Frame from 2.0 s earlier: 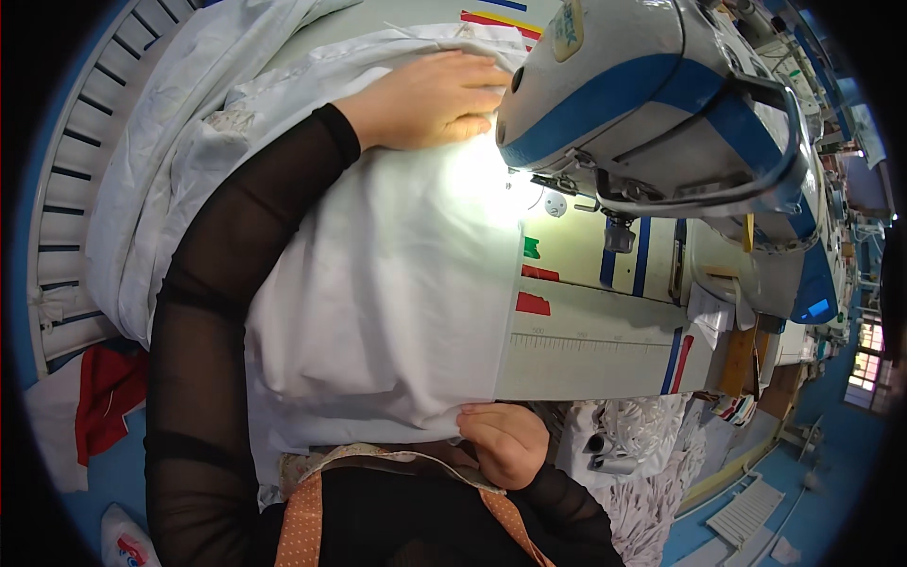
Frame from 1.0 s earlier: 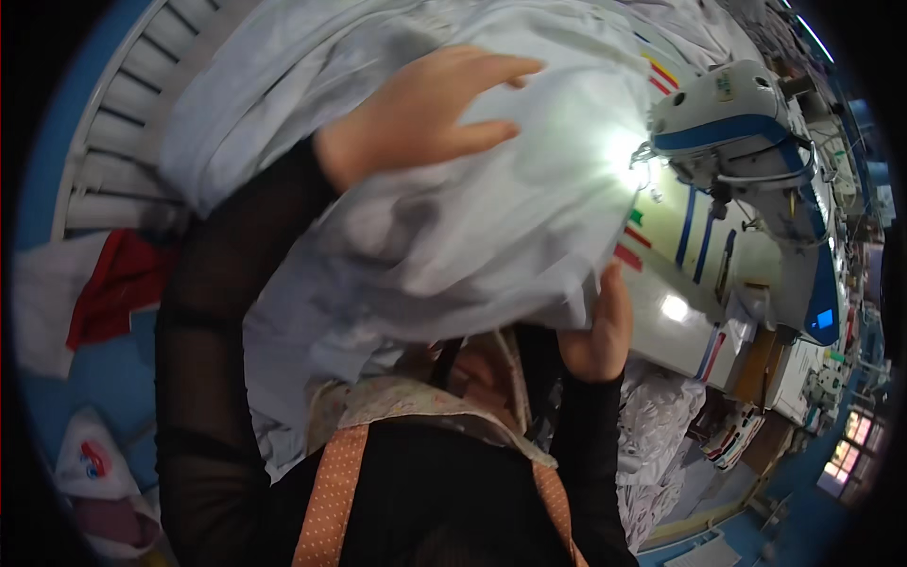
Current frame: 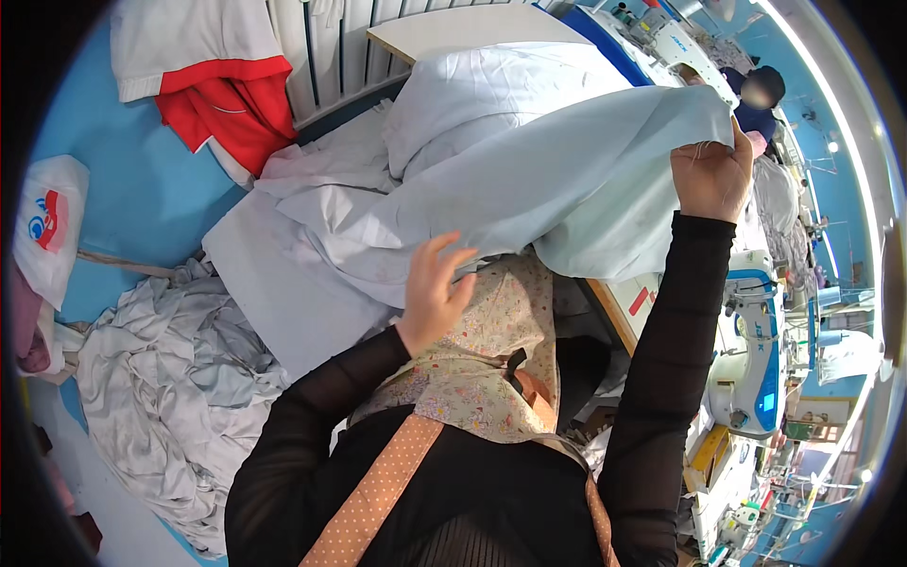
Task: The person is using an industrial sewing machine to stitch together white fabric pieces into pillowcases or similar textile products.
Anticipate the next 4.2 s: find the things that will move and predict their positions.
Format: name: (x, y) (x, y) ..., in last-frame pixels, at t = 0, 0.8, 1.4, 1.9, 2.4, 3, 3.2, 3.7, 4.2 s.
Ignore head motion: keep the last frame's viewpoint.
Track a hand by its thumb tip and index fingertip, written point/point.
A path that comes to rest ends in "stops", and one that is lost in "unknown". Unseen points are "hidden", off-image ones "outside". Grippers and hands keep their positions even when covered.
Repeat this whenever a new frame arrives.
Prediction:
large white fabric sheet: (482, 177) (491, 183) (494, 177) (469, 198) (453, 247) (432, 252) (426, 254) (423, 258) (443, 226)
left hand: (466, 276)/(468, 252) (532, 257)/(497, 220) (487, 230)/(477, 213) (166, 272)/(167, 251) (328, 356)/(328, 342) (336, 341)/(339, 338) (322, 360)/(323, 356) (333, 379)/(332, 369) (206, 319)/(207, 309)
right hand: (732, 127)/(708, 88) (725, 120)/(708, 99) (725, 129)/(709, 102) (614, 248)/(606, 254) (509, 336)/(503, 338) (514, 337)/(508, 341) (514, 335)/(508, 339) (514, 334)/(508, 340) (529, 332)/(527, 316)

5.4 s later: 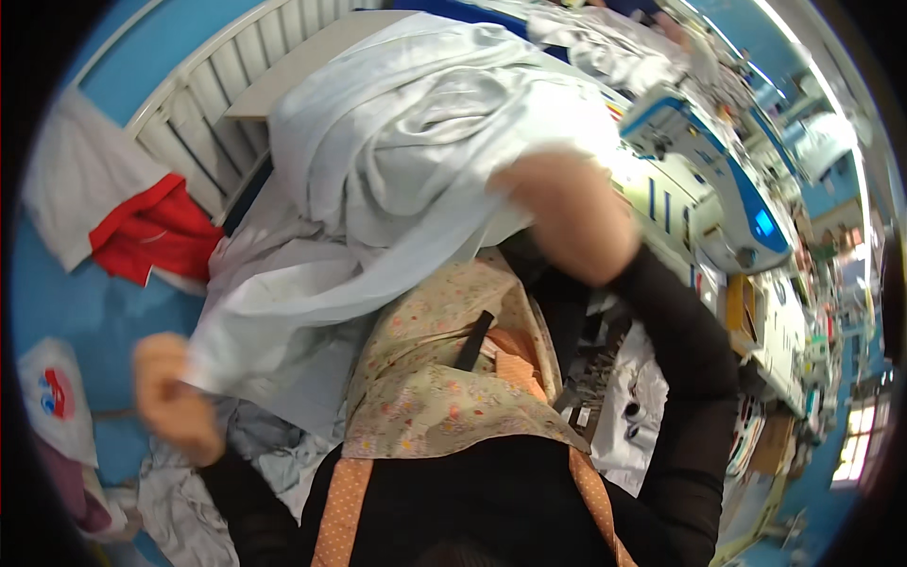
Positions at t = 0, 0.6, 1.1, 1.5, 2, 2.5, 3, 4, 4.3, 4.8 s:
large white fabric sheet: (411, 184) (475, 169) (474, 185) (492, 160) (496, 168) (513, 158) (522, 160) (523, 150) (497, 171) (427, 192)
left hand: (213, 382)/(214, 377) (473, 347)/(486, 333) (442, 321)/(450, 309) (490, 194)/(495, 167) (485, 141)/(478, 135) (509, 100)/(498, 92) (515, 153)/(521, 134) (543, 93)/(537, 79) (551, 130)/(554, 99) (390, 301)/(388, 283)
right hand: (544, 192)/(511, 176) (552, 349)/(544, 345) (535, 363)/(524, 361) (529, 349)/(520, 349) (535, 341)/(530, 337) (552, 318)/(548, 305) (573, 302)/(571, 282) (601, 220)/(600, 209) (599, 205)/(600, 196) (586, 189)/(584, 175)

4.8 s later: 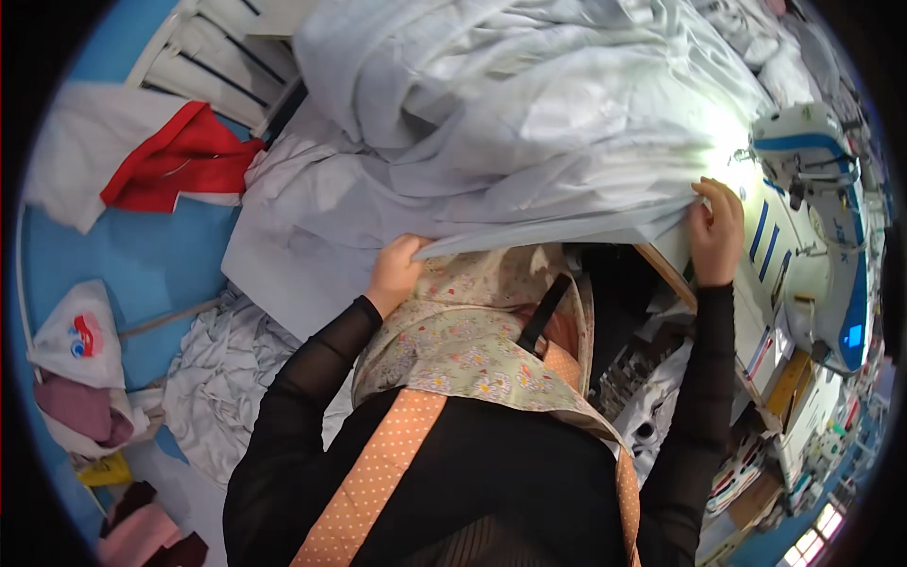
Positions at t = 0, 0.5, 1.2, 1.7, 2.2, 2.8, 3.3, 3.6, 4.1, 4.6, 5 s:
large white fabric sheet: (489, 142) (367, 137) (420, 84) (426, 72) (438, 63) (439, 76) (345, 136) (335, 152) (315, 174) (374, 249) (561, 142)
left hand: (427, 255)/(427, 235) (356, 224)/(356, 204) (459, 168)/(422, 130) (430, 163)/(429, 150) (482, 154)/(463, 129) (431, 159)/(434, 155) (87, 335)/(83, 329) (102, 353)/(98, 349) (120, 352)/(120, 359) (265, 352)/(250, 328) (484, 230)/(487, 218)
right hand: (693, 197)/(697, 179) (467, 146)/(417, 117) unknown

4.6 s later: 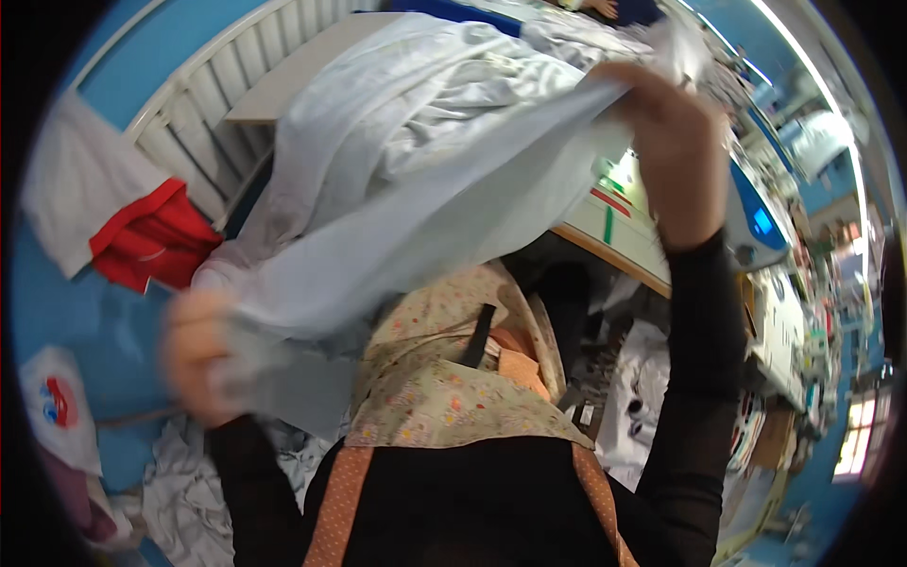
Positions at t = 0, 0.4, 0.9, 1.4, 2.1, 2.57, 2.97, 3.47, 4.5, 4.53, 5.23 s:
large white fabric sheet: (418, 177) (481, 175) (497, 153) (495, 156) (511, 151) (522, 140) (525, 133) (501, 92) (486, 165) (486, 160) (505, 150)
left hand: (287, 346)/(279, 313) (436, 268)/(436, 260) (456, 162)/(460, 159) (446, 131)/(442, 127) (476, 97)/(473, 92) (489, 82)/(485, 79) (495, 70)/(491, 66) outside (458, 322)/(479, 289) (454, 330)/(472, 302) (491, 150)/(479, 145)
right hand: (623, 108)/(594, 78) (623, 355)/(614, 345) (530, 354)/(519, 351) (530, 352)/(521, 347) (559, 320)/(556, 305) (581, 287)/(580, 269) (593, 247)/(591, 233) (590, 199)/(589, 197) (555, 350)/(544, 340) (552, 350)/(542, 339) (548, 328)/(541, 318)

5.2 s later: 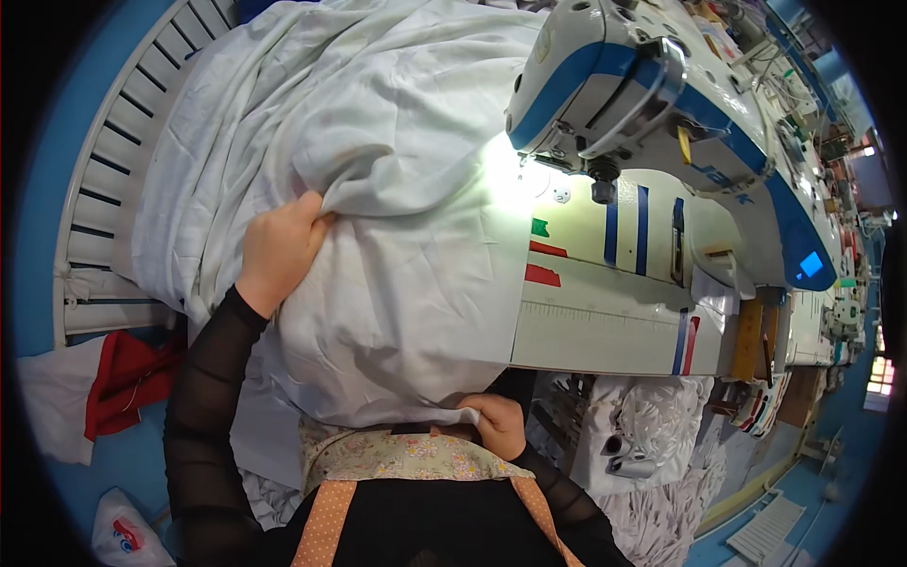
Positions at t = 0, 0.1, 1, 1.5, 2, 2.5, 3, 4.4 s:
large white fabric sheet: (354, 198) (357, 197) (373, 192) (384, 173) (350, 208) (349, 213) (314, 262) (332, 319)
left hand: (328, 217)/(309, 219) (336, 188)/(315, 191) (381, 81)/(365, 82) (391, 41)/(376, 40) (503, 111)/(522, 74) (464, 57)/(456, 43) (337, 424)/(336, 412) (407, 452)/(437, 455)
right hand: (473, 412)/(460, 405) (475, 407)/(461, 399) (468, 394)/(467, 380) (489, 335)/(475, 322) (514, 311)/(487, 289) (530, 300)/(501, 271) (432, 393)/(422, 365) (452, 495)/(441, 480)

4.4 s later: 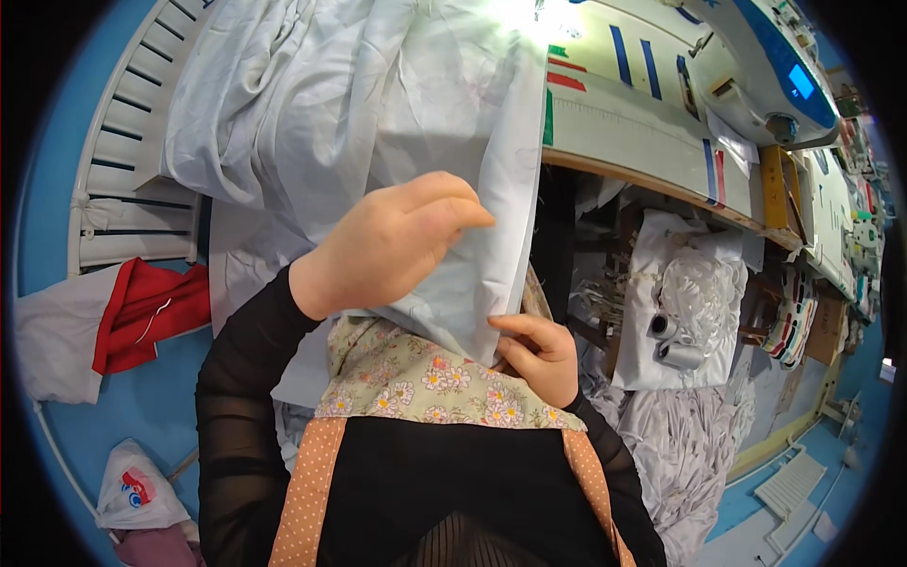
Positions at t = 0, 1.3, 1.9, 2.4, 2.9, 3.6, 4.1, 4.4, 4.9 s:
large white fabric sheet: (368, 135) (367, 55) (388, 55) (405, 45) (408, 42) (386, 89) (343, 104) (344, 102) (235, 139)
left hand: (450, 242)/(487, 228) (440, 228)/(470, 198) (348, 93)/(336, 86) (364, 16)/(353, 14) outside (350, 58)/(349, 32) (358, 252)/(340, 237) (349, 252)/(341, 246) (216, 379)/(209, 367)
right hand: (499, 346)/(486, 322) (533, 244)/(522, 233) (534, 260)/(514, 234) (520, 222)/(516, 189) (537, 155)/(526, 137) (540, 95)/(536, 84) (511, 91)/(514, 85) (515, 87)/(518, 83) (437, 123)/(406, 114)

